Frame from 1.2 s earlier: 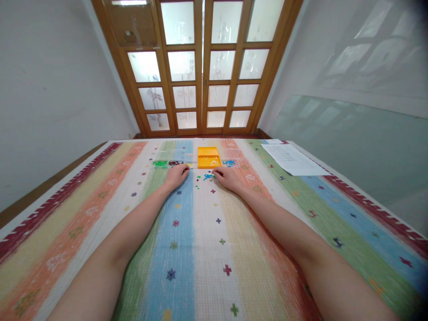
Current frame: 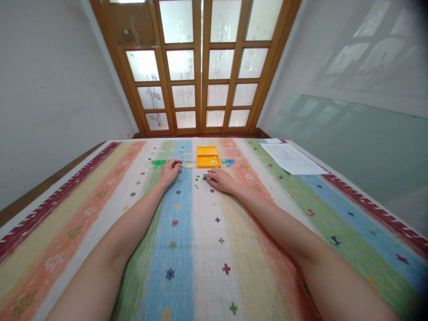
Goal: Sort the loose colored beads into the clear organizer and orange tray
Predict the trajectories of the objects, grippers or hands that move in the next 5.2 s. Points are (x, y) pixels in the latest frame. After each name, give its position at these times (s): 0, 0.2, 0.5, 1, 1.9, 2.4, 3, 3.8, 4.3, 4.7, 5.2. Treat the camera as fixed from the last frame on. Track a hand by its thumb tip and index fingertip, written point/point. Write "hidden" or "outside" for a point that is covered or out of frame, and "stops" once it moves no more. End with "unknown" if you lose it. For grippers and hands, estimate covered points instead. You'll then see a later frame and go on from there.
small green bead: (199, 177) (199, 177) (199, 177) (199, 177) (200, 179) (201, 180) (176, 161) (165, 159) hidden hidden hidden
small blue bead: (205, 177) (205, 177) (205, 177) (223, 162) (223, 162) hidden hidden hidden hidden hidden hidden
small blue bead: hidden hidden hidden hidden hidden hidden hidden (214, 175) (216, 170) (232, 159) hidden
left hand: (179, 165)/(182, 163) (183, 167)/(187, 165) (191, 173)/(194, 172) (194, 177)/(196, 177) (201, 183)/(205, 184) (202, 183)/(203, 184) (175, 162)/(175, 161) (165, 162)/(166, 159) (186, 171)/(189, 171) (197, 179)/(199, 179) (194, 179)/(197, 180)
right hand: (208, 180)/(204, 179) (206, 181)/(204, 181) (206, 182)/(204, 182) (224, 163)/(223, 164) (224, 164)/(221, 163) (217, 169)/(214, 171) (217, 170)/(214, 172) (216, 176)/(214, 178) (216, 172)/(215, 174) (232, 160)/(231, 161) (213, 173)/(211, 174)

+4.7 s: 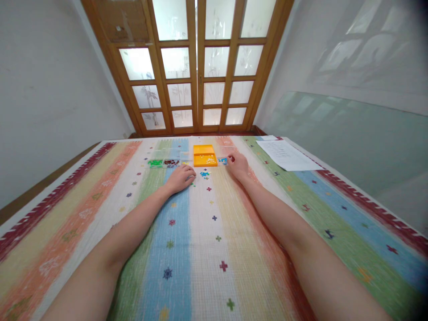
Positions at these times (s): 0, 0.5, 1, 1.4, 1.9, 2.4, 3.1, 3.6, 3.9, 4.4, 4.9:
small dark red bead: (193, 178) (193, 178) (193, 178) (185, 168) (171, 160) hidden hidden hidden hidden hidden hidden
small green bead: (193, 184) (193, 184) (193, 184) (193, 184) (193, 184) (195, 179) (198, 173) (198, 171) hidden hidden hidden
small green bead: (195, 185) (195, 185) (195, 185) (195, 185) (195, 185) (196, 180) (198, 174) (198, 172) hidden hidden hidden
small blue bead: hidden hidden (205, 176) (205, 175) (205, 176) (223, 159) (229, 159) hidden hidden hidden hidden
left hand: (194, 177)/(196, 178) (191, 177)/(194, 178) (193, 179)/(195, 180) (184, 170)/(185, 170) (171, 162)/(171, 161) (196, 184)/(196, 180) (198, 173)/(196, 174) (198, 171)/(198, 173) (198, 171)/(201, 171) (197, 172)/(199, 172) (196, 173)/(197, 174)
right hand: (229, 158)/(227, 159) (210, 172)/(208, 173) (206, 178)/(205, 179) (206, 178)/(206, 179) (207, 179)/(206, 180) (224, 161)/(223, 161) (229, 161)/(228, 161) (215, 169)/(212, 170) (212, 172)/(208, 172) (206, 172)/(204, 173) (204, 175)/(201, 177)

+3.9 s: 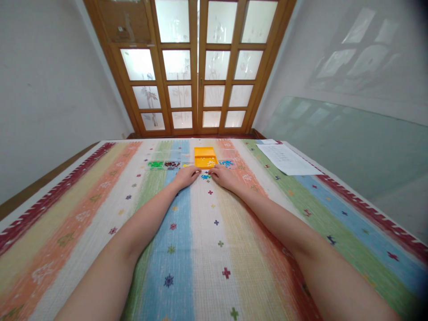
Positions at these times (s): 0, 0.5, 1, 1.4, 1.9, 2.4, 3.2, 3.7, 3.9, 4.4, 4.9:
small white bead: hidden hidden hidden (201, 175) (203, 174) (204, 173) (211, 161) hidden hidden hidden hidden
small blue bead: hidden hidden hidden hidden hidden hidden hidden (200, 176) (200, 176) (203, 168) (228, 158)
right hand: (212, 174)/(209, 175) (206, 174)/(204, 175) (204, 178)/(202, 179) (203, 177)/(200, 177) (204, 177)/(204, 178) (206, 177)/(205, 178) (214, 161)/(211, 159) (202, 176)/(198, 176) (203, 177)/(199, 177) (206, 171)/(204, 172) (230, 159)/(228, 160)

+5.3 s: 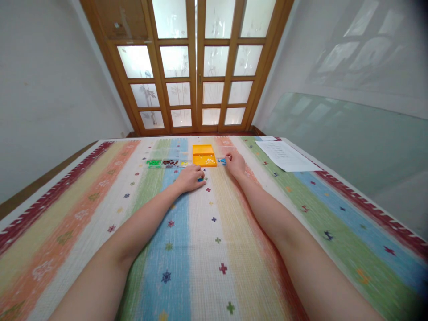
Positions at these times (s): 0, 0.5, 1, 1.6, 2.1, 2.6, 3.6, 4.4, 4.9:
left hand: (205, 181)/(203, 179) (204, 180)/(205, 180) (200, 173)/(201, 174) (153, 159)/(154, 159) (154, 161)/(154, 161) (156, 160)/(156, 161) (182, 165)/(183, 166) (192, 174)/(195, 173) (191, 173)/(193, 172)
right hand: (229, 157)/(227, 158) (223, 160)/(221, 160) (219, 162)/(217, 162) (210, 168)/(208, 169) (204, 176)/(202, 176) (204, 175)/(202, 177) (216, 160)/(215, 160) (202, 177)/(200, 177) (200, 177)/(198, 177)

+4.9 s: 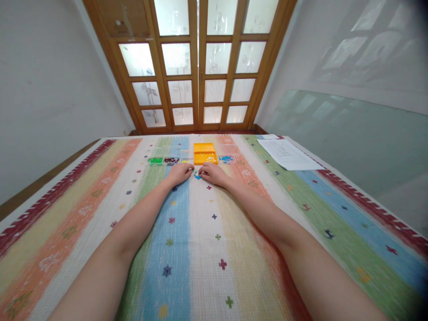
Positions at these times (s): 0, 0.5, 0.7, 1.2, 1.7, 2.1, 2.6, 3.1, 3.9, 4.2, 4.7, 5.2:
small blue bead: (199, 173) (210, 160) (223, 155) (223, 155) hidden hidden hidden hidden hidden hidden hidden hidden
small blue bead: hidden hidden hidden hidden hidden hidden hidden (199, 178) (199, 178) (200, 177) (201, 175) (204, 170)
left hand: (192, 171)/(195, 170) (188, 170)/(190, 169) (191, 171)/(192, 171) (193, 173)/(197, 173) (192, 172)/(193, 172) (191, 172)/(193, 172) (191, 172)/(193, 172) (186, 170)/(190, 169) (188, 171)/(190, 171) (183, 164)/(184, 164) (157, 157)/(158, 156) (155, 156)/(155, 156)
right hand: (201, 175)/(199, 175) (212, 162)/(210, 163) (224, 156)/(223, 157) (225, 157)/(222, 156) (200, 174)/(196, 174) (203, 172)/(200, 173) (203, 172)/(201, 173) (215, 160)/(212, 161) (207, 168)/(205, 169) (202, 178)/(200, 178) (203, 177)/(202, 177) (205, 172)/(204, 172)

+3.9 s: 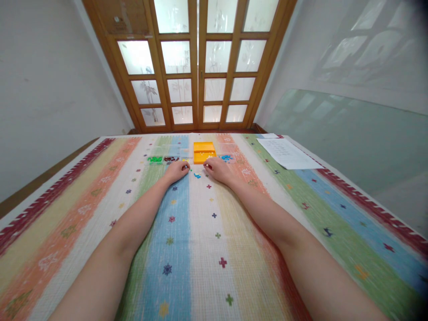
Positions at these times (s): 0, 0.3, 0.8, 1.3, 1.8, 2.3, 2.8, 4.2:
small blue bead: (199, 177) (200, 176) (201, 174) (203, 169) (221, 155) (220, 156) hidden hidden
left hand: (188, 170)/(190, 170) (183, 163)/(184, 163) (157, 156)/(157, 155) (154, 155)/(154, 155) (167, 156)/(168, 156) (176, 159)/(177, 159) (190, 168)/(191, 168) (190, 171)/(192, 171)
right hand: (207, 167)/(205, 168) (202, 177)/(200, 177) (202, 176)/(202, 176) (205, 171)/(204, 171) (222, 156)/(221, 157) (221, 158)/(219, 158) (201, 174)/(202, 174) (206, 166)/(204, 167)

